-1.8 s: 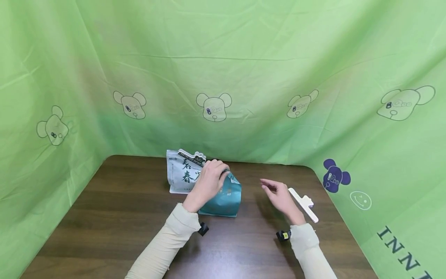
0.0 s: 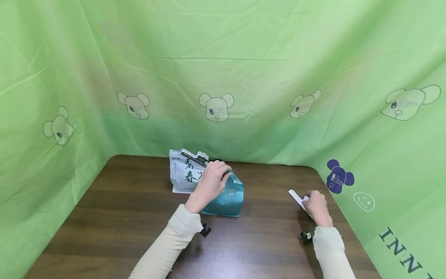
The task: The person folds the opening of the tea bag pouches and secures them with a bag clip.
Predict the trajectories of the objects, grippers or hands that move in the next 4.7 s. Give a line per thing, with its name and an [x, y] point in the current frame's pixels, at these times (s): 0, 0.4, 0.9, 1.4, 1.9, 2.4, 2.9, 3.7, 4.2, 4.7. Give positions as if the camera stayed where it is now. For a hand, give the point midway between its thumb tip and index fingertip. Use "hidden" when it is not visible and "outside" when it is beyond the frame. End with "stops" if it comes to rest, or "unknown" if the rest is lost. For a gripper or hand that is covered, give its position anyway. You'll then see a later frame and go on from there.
light purple bag clip: [303, 204] [301, 207] [289, 198] [265, 193] [258, 184] [257, 184] [254, 188] [244, 187] [241, 185] [240, 184]
right hand: [317, 200] [313, 200] [299, 192] [276, 189] [272, 184] [273, 183] [269, 186] [258, 183] [256, 180] [254, 178]

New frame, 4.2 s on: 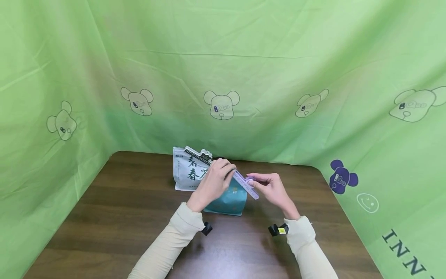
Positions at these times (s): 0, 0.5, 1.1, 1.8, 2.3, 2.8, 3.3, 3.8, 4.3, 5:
teal tea pouch: [228, 195] [228, 194] [226, 193] [226, 193] [226, 193] [226, 193] [227, 194] [227, 195] [231, 193] [241, 179]
light purple bag clip: [246, 184] [244, 183] [243, 182] [239, 177] [239, 177] [239, 176] [238, 174] [235, 174] [237, 173] [249, 157]
left hand: [248, 171] [245, 165] [237, 166] [237, 165] [237, 165] [242, 166] [242, 168] [242, 170] [246, 170] [259, 154]
right hand: [260, 179] [258, 177] [257, 176] [254, 171] [253, 171] [253, 170] [245, 173] [244, 175] [248, 175] [261, 160]

